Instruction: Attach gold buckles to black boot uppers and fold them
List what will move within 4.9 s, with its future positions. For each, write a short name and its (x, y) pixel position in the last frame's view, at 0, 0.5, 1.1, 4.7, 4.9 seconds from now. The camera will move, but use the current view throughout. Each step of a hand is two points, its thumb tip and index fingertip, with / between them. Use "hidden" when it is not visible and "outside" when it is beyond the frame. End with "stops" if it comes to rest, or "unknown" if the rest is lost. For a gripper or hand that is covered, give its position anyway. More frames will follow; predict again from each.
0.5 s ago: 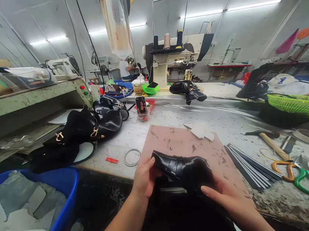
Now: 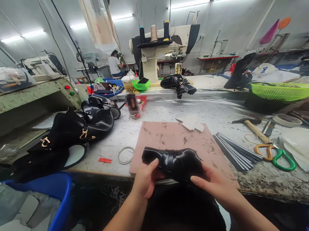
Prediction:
black leather boot upper: (178, 178) (183, 178) (184, 177) (176, 139) (176, 139)
left hand: (161, 159)/(161, 159) (180, 170)/(177, 164) (189, 174)/(185, 165) outside/(308, 156) outside
right hand: (189, 174)/(181, 162) (192, 176)/(183, 162) (193, 182)/(187, 178) unknown

